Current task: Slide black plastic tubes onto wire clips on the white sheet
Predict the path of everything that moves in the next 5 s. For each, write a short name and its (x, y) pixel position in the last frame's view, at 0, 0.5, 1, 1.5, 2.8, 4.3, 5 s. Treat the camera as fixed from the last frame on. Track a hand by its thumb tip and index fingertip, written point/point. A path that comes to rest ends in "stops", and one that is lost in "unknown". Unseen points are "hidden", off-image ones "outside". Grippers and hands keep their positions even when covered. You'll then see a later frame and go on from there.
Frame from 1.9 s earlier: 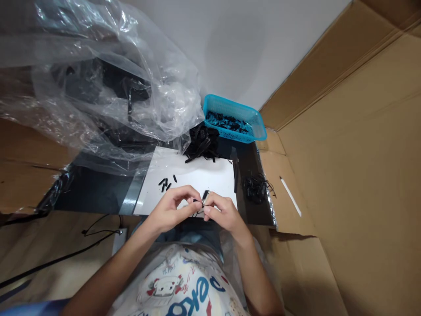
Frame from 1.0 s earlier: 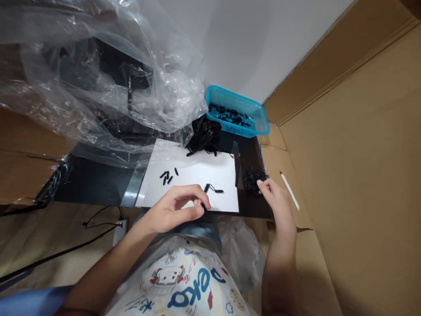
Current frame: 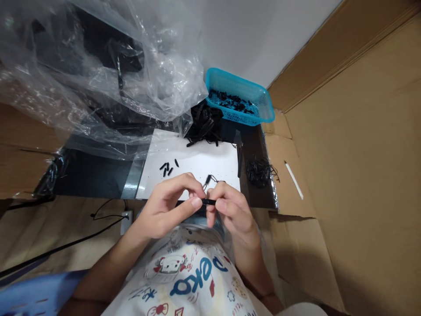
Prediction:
chain of black wire clips: (212, 178) (212, 178) (212, 178) (212, 178) (212, 178) (209, 181) (207, 189)
black plastic tube: (208, 202) (207, 197) (207, 194) (254, 197) (242, 207) hidden hidden
left hand: (202, 198)/(204, 202) (201, 195)/(202, 202) (203, 194)/(201, 201) (229, 168)/(226, 175) (234, 206)/(241, 207) (208, 177)/(207, 181) (209, 190)/(208, 192)
right hand: (214, 202)/(211, 210) (209, 201)/(208, 209) (207, 196)/(212, 208) (254, 197)/(253, 212) (249, 205)/(236, 221) (211, 183)/(212, 185) (211, 193)/(213, 197)

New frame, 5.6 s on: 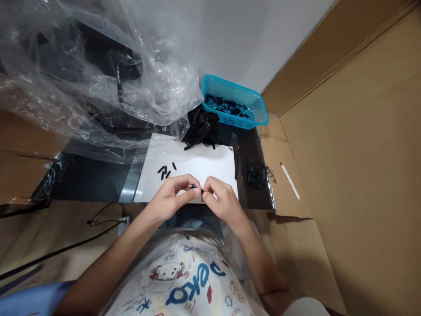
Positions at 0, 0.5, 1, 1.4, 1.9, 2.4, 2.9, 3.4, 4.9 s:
chain of black wire clips: (199, 190) (195, 208) (200, 201) (206, 194) (205, 179) (202, 169) (202, 169) (202, 169) (201, 195)
black plastic tube: (199, 189) (201, 200) (198, 199) (175, 174) (180, 186) (187, 201) (200, 211) (194, 198) hidden
left hand: (202, 191)/(201, 192) (202, 196)/(199, 204) (197, 188)/(195, 196) (173, 170)/(174, 176) (200, 202)/(199, 207) (185, 200)/(182, 199) (196, 213)/(198, 213) (182, 199)/(185, 200) (200, 189)/(195, 191)
right hand: (205, 192)/(207, 199) (206, 200)/(207, 205) (207, 200)/(209, 208) (219, 195)/(220, 201) (210, 181)/(212, 184) (215, 177)/(215, 177) (205, 208)/(201, 216) (214, 196)/(211, 196) (198, 192)/(202, 196)

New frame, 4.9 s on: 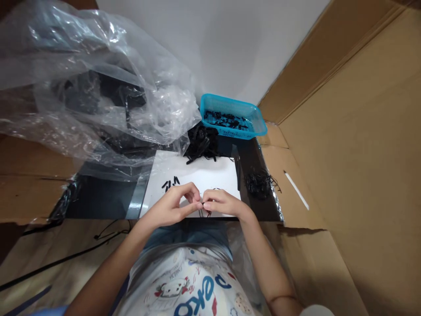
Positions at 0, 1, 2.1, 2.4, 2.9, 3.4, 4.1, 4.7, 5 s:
chain of black wire clips: (203, 209) (201, 209) (205, 206) (204, 206) (205, 202) (212, 207) (205, 208) (203, 205) (212, 192)
black plastic tube: hidden hidden (201, 198) (200, 192) (204, 191) hidden hidden (184, 180) (176, 181)
left hand: (203, 203)/(198, 205) (198, 197)/(194, 200) (200, 199)/(198, 203) (200, 192)/(200, 195) (200, 195)/(205, 189) (203, 192)/(203, 193) (198, 191)/(199, 194) (177, 171)/(181, 174) (175, 173)/(176, 177)
right hand: (201, 205)/(206, 210) (200, 200)/(203, 206) (210, 202)/(212, 208) (207, 199)/(211, 205) (206, 190)/(207, 199) (203, 188)/(205, 199) (200, 193)/(202, 201) (203, 193)/(203, 203) (221, 176)/(220, 186)

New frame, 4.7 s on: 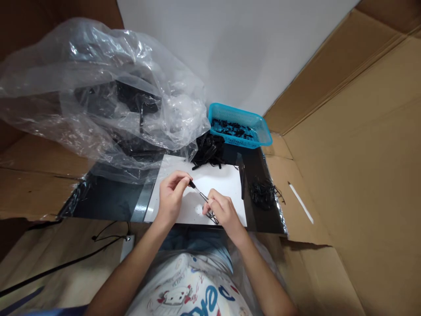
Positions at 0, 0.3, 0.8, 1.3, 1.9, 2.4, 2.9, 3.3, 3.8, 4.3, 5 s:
chain of black wire clips: (210, 212) (219, 198) (220, 194) (221, 191) stops
black plastic tube: (191, 184) (186, 186) (201, 195) (209, 209) (193, 188) (210, 200) (206, 205) (213, 209) (213, 205) (212, 216) (204, 203)
left hand: (186, 176)/(189, 179) (184, 178)/(185, 182) (198, 191)/(200, 191) (203, 210)/(212, 210) (193, 184)/(193, 187) (206, 197)/(208, 200) (209, 206)/(207, 211) (211, 210)/(208, 218) (210, 204)/(209, 211) (215, 213)/(211, 223) (202, 192)/(201, 201)
right hand: (210, 199)/(209, 209) (229, 183)/(226, 192) (221, 195)/(223, 192) (208, 210)/(211, 218) (219, 212)/(211, 224) (220, 199)/(210, 206) (211, 209)/(213, 220) (217, 208)/(215, 220) (215, 211)/(213, 223) (218, 214)/(220, 226) (217, 222)/(218, 235)

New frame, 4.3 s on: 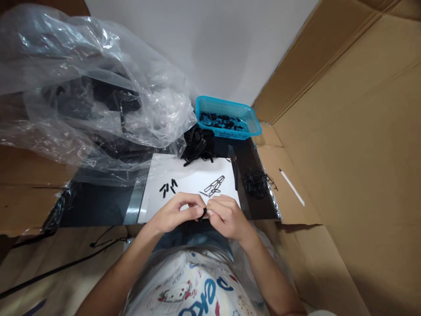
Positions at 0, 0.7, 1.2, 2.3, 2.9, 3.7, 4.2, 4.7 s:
black plastic tube: (205, 212) (196, 199) (186, 190) (214, 230) (215, 232) (215, 198) (180, 190) (161, 174)
left hand: (207, 208)/(203, 218) (193, 189)/(193, 197) (187, 185)/(188, 190) (209, 229)/(211, 232) (213, 235)/(212, 242) (211, 198)/(209, 203) (177, 191)/(179, 193) (166, 176)/(165, 176)
right hand: (211, 208)/(214, 220) (210, 217)/(211, 229) (254, 188)/(253, 196) (216, 232)/(216, 237) (219, 233)/(220, 238) (225, 189)/(223, 195) (179, 201)/(183, 204) (190, 213)/(190, 216)

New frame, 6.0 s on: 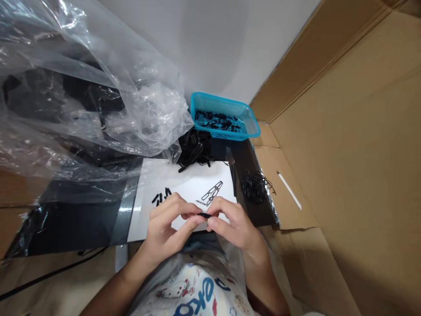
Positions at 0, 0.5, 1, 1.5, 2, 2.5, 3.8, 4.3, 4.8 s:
black plastic tube: (205, 216) (204, 225) (206, 214) (205, 213) (213, 212) (213, 206) (200, 214) (208, 224) (212, 224)
left hand: (202, 216)/(203, 213) (196, 226)/(199, 232) (200, 213)/(201, 219) (201, 212)/(201, 216) (204, 210)/(206, 212) (209, 211)/(214, 213) (195, 216)/(196, 222) (207, 225)/(203, 231) (194, 214)/(197, 213)
right hand: (206, 221)/(207, 223) (209, 222)/(212, 232) (210, 214)/(210, 223) (210, 215)/(205, 220) (218, 216)/(213, 218) (214, 213)/(218, 220) (197, 218)/(196, 227) (210, 225)/(213, 234) (216, 229)/(221, 242)

